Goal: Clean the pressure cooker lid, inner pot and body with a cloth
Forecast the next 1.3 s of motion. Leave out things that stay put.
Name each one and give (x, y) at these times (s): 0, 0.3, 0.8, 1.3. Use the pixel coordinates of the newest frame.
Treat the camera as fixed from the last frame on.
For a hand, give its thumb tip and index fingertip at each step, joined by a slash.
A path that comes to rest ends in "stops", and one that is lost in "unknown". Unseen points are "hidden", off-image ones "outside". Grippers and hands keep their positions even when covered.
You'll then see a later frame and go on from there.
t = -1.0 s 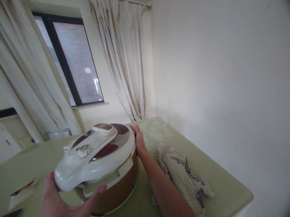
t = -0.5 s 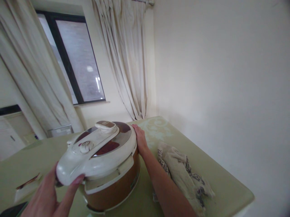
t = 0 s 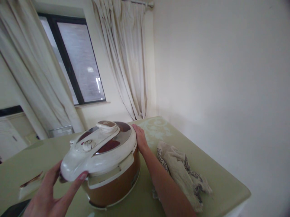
gold pressure cooker body: (114, 184) (114, 183) (112, 182) (108, 186)
left hand: (81, 174)/(68, 162) (84, 171)/(69, 159) (55, 151)/(64, 146) (79, 139)/(88, 143)
right hand: (134, 124)/(129, 125) (133, 124)/(129, 125) (135, 126)/(132, 125) (123, 156)/(130, 126)

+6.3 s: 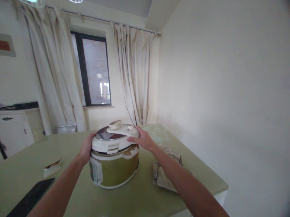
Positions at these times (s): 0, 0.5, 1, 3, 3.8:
white and maroon pressure cooker lid: (115, 136) (116, 136) (118, 135) hidden (129, 140)
gold pressure cooker body: (116, 169) (116, 169) (118, 167) (131, 176) (131, 174)
right hand: (127, 140)/(131, 127) (128, 136)/(132, 127) (132, 121)/(131, 123) unknown

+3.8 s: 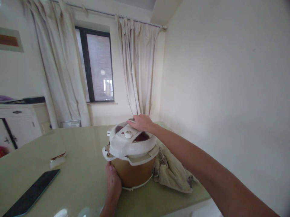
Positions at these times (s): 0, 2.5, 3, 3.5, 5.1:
gold pressure cooker body: (133, 171) (133, 164) (134, 166) (134, 165) (133, 175)
left hand: (110, 166)/(111, 158) (111, 146)/(113, 147) (111, 146)/(113, 148) (112, 144)/(114, 147) (126, 119)/(123, 118)
right hand: (126, 122)/(134, 122) (126, 121)/(132, 119) (126, 121)/(131, 119) (127, 121)/(133, 119) (155, 130)/(155, 137)

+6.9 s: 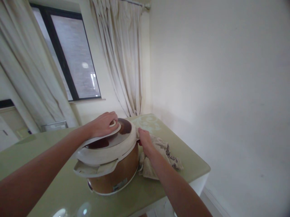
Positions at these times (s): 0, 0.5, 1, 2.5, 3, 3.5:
left hand: (120, 123)/(115, 125) (119, 124)/(117, 120) (118, 156)/(126, 138) (116, 161)/(95, 151) unknown
right hand: (139, 128)/(138, 134) (139, 128)/(138, 134) (138, 127)/(136, 131) (105, 121)/(108, 120) (105, 121)/(111, 118) (102, 120)/(112, 119)

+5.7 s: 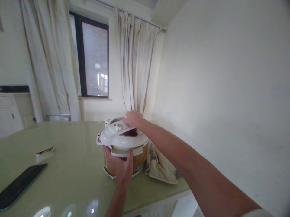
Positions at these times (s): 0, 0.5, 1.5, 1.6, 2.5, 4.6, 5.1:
white and maroon pressure cooker lid: hidden (122, 132) (125, 131) (126, 130) (124, 129) (110, 135) (111, 136)
gold pressure cooker body: hidden (126, 163) (124, 159) (125, 158) (125, 157) (113, 172) (114, 172)

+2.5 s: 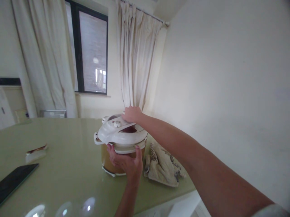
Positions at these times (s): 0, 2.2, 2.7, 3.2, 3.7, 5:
white and maroon pressure cooker lid: (123, 129) (107, 135) (108, 136) (107, 137) (111, 135) (119, 130)
gold pressure cooker body: (124, 160) (110, 176) (111, 177) (112, 176) (116, 171) (119, 166)
left hand: (136, 145)/(111, 146) (74, 147)/(66, 136) (120, 119)/(111, 119) (119, 119)/(110, 121) (122, 118)/(116, 118) (128, 114)/(122, 114)
right hand: (122, 115)/(126, 113) (138, 140)/(136, 139) (140, 142)/(140, 141) (128, 156)/(131, 150) (132, 151)/(135, 146) (130, 117)/(130, 113)

